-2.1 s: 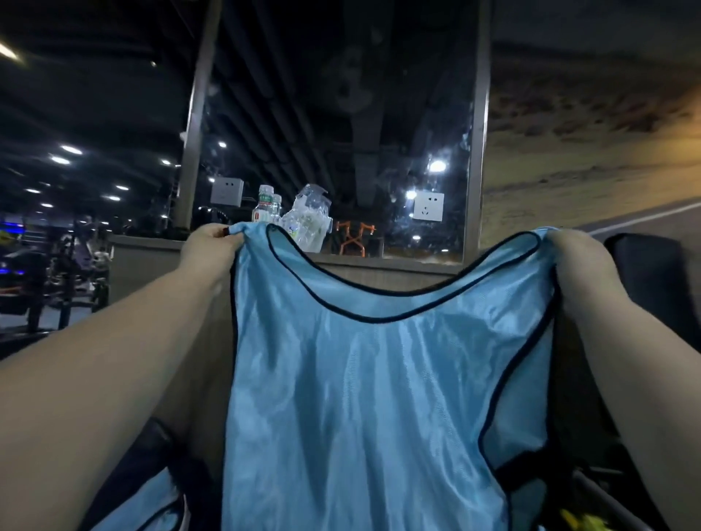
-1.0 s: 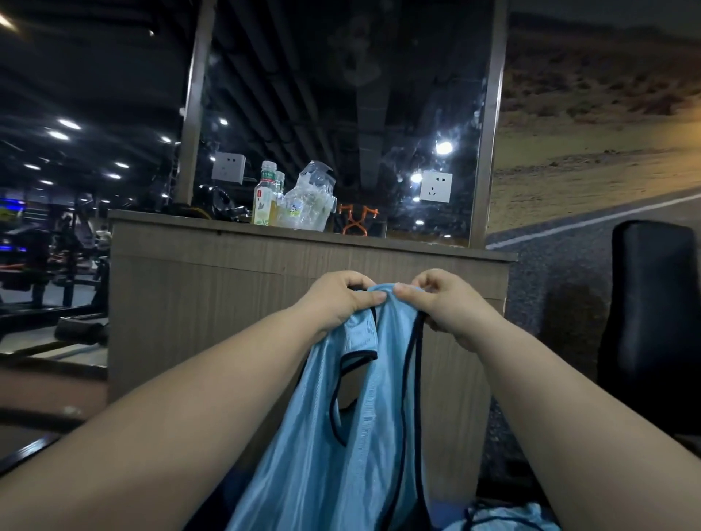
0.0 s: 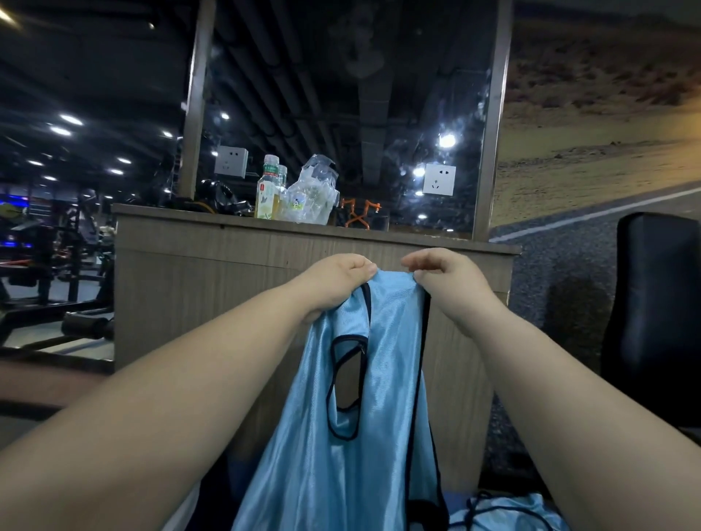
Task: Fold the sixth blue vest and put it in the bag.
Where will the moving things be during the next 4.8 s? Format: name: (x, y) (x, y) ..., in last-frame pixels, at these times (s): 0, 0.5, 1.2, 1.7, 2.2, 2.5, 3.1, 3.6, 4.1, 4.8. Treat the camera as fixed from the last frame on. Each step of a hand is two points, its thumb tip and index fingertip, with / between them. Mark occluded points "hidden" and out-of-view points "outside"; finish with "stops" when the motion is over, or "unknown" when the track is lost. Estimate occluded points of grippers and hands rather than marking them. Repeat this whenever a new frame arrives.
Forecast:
light blue vest with black trim: (345, 432) (333, 430) (380, 416) (381, 427) (365, 431) (375, 424) (378, 417) (385, 406) (380, 412) (373, 426)
left hand: (377, 264)/(381, 281) (376, 266)/(379, 283) (258, 253)/(267, 245) (282, 245)/(281, 247) (387, 266)/(390, 258) (402, 241)/(378, 247) (336, 230)/(335, 231) (271, 213)/(271, 216) (265, 230)/(271, 240) (274, 229)/(257, 242)
right hand: (418, 271)/(401, 261) (384, 290)/(388, 287) (538, 230)/(529, 241) (492, 234)/(506, 278) (367, 280)/(363, 266) (410, 242)/(416, 256) (479, 229)/(480, 236) (513, 220)/(529, 228) (502, 270)/(502, 260) (486, 269)/(507, 278)

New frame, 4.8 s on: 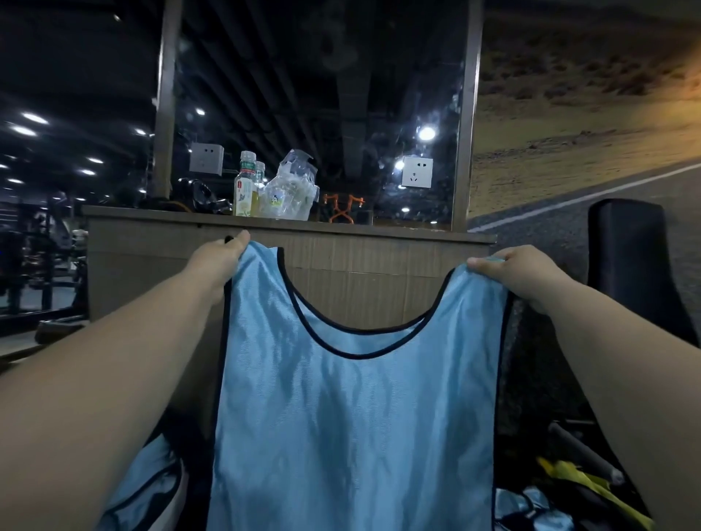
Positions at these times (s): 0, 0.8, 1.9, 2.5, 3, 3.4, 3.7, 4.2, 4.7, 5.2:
light blue vest with black trim: (356, 416) (352, 409) (376, 407) (329, 445) (363, 450) (387, 444) (372, 454) (360, 470) (344, 524) outside
left hand: (250, 226)/(233, 240) (362, 226)/(350, 243) (373, 371)/(377, 344) (354, 381)/(357, 374) (358, 404)/(363, 379) (395, 417)/(388, 392) (360, 458)/(369, 442) (294, 484)/(314, 479) (220, 477)/(227, 459) outside
right hand: (460, 258)/(481, 266) (373, 244)/(362, 231) (391, 236)/(397, 236) (358, 320)/(367, 300) (373, 342)/(377, 348) (394, 319)/(402, 327) (426, 327)/(430, 338) (445, 369)/(455, 379) (431, 470)/(432, 476) (484, 530)/outside

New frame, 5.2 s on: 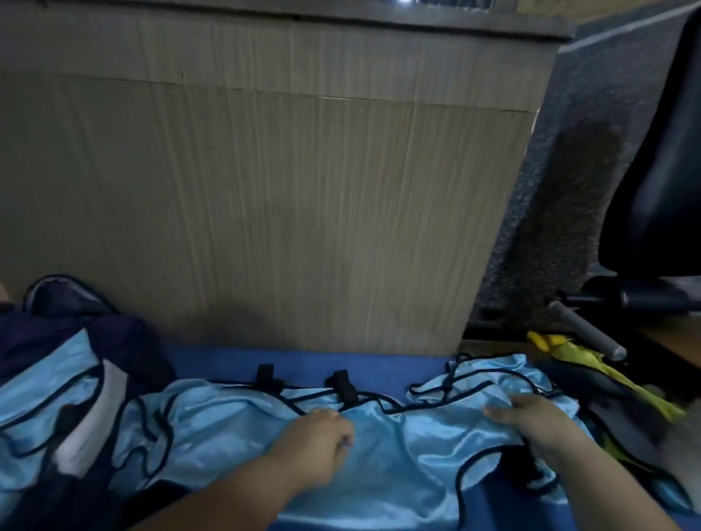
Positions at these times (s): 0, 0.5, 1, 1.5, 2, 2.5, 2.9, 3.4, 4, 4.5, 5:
light blue vest with black trim: (356, 454) (368, 443) (341, 446) (360, 449) (346, 465) (326, 456) (321, 435) (345, 459) (397, 449) (416, 459) (399, 466)
left hand: (344, 443)/(347, 440) (377, 449)/(358, 395) (423, 453)/(416, 415) (467, 473)/(450, 412) (347, 371)/(381, 394) (331, 419)/(322, 408) (330, 401)/(333, 384) (321, 436)/(330, 375) (376, 454)/(359, 403) (364, 447)/(333, 398) (302, 430)/(298, 410)
right hand: (483, 421)/(490, 423) (512, 396)/(520, 393) (498, 407)/(504, 388) (541, 368)/(530, 354) (418, 361)/(425, 325) (406, 503)/(410, 468) (447, 429)/(434, 418) (440, 448)/(473, 460) (494, 411)/(489, 411) (498, 441)/(499, 430) (430, 414)/(427, 392)

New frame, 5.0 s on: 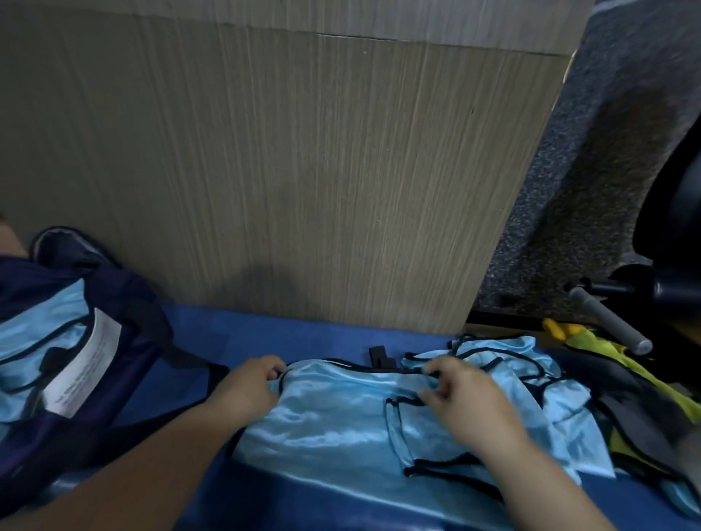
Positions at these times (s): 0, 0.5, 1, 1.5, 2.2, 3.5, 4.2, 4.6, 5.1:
light blue vest with black trim: (383, 438) (399, 423) (396, 430) (393, 439) (398, 440) (372, 433) (364, 430) (364, 444) (394, 450)
left hand: (289, 394)/(287, 374) (307, 451)/(302, 375) (289, 400)/(290, 393) (281, 343)/(274, 361) (296, 392)/(300, 381) (288, 417)/(287, 410) (236, 456)/(244, 405) (340, 429)/(335, 392) (403, 422)/(373, 427)
right hand: (419, 389)/(419, 367) (286, 417)/(300, 382) (343, 426)/(353, 414) (364, 439)/(369, 422) (354, 436)/(344, 434) (333, 340)/(333, 340) (330, 368)/(328, 337) (416, 370)/(417, 362) (501, 407)/(527, 413)

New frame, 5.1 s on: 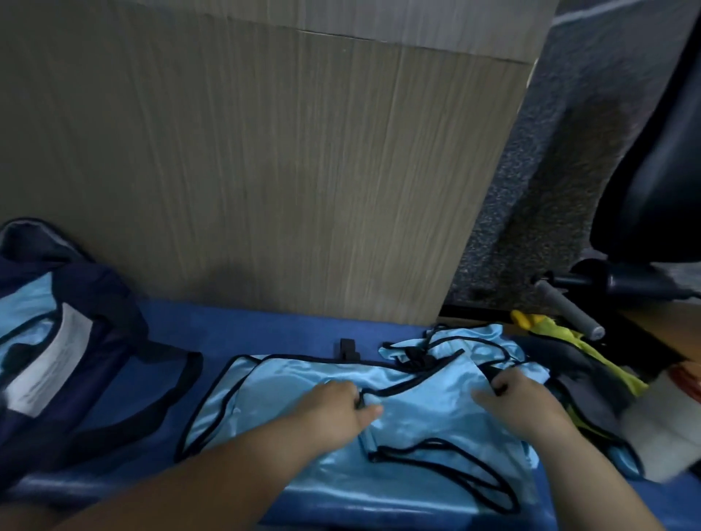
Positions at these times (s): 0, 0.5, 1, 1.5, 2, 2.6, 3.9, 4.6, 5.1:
light blue vest with black trim: (372, 432) (378, 430) (379, 429) (408, 421) (337, 425) (340, 430) (323, 405) (327, 390) (331, 406)
left hand: (380, 405)/(352, 412) (378, 376)/(372, 369) (368, 403)/(375, 393) (352, 344)/(367, 368) (297, 400)/(298, 387) (301, 368)/(268, 351) (278, 503)/(298, 445) (268, 404)/(268, 403) (281, 399)/(276, 384)
right hand: (471, 388)/(494, 393) (488, 380)/(499, 404) (489, 376)/(489, 391) (464, 306)/(437, 300) (358, 411)/(361, 392) (386, 383)/(411, 368) (377, 482)/(367, 446) (389, 411)/(390, 420) (394, 402)/(411, 422)

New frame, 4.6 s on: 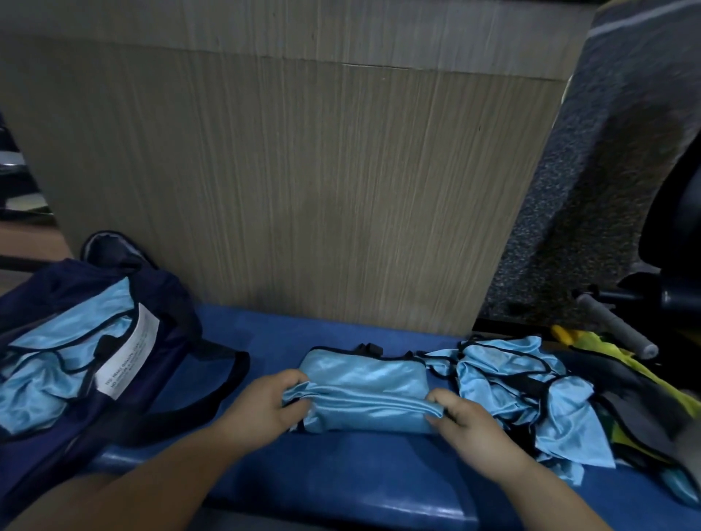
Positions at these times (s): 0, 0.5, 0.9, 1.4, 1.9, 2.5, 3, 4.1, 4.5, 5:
light blue vest with black trim: (364, 392) (368, 408) (366, 407) (371, 408) (367, 400) (371, 400) (367, 412) (145, 326) (62, 329) (92, 318)
left hand: (310, 402)/(309, 400) (321, 399)/(316, 384) (322, 389)/(302, 394) (355, 433)/(353, 425) (313, 418)/(336, 403) (328, 372)/(325, 371) (341, 395)/(327, 390) (100, 317)/(104, 291) (8, 342)/(18, 278) (106, 323)/(121, 304)
right hand: (424, 416)/(425, 424) (428, 409)/(446, 428) (433, 396)/(448, 432) (427, 405)/(446, 422) (407, 444)/(402, 401) (424, 390)/(437, 412) (418, 395)/(438, 401) (218, 286)/(221, 280) (113, 284)/(121, 266) (155, 300)/(160, 307)

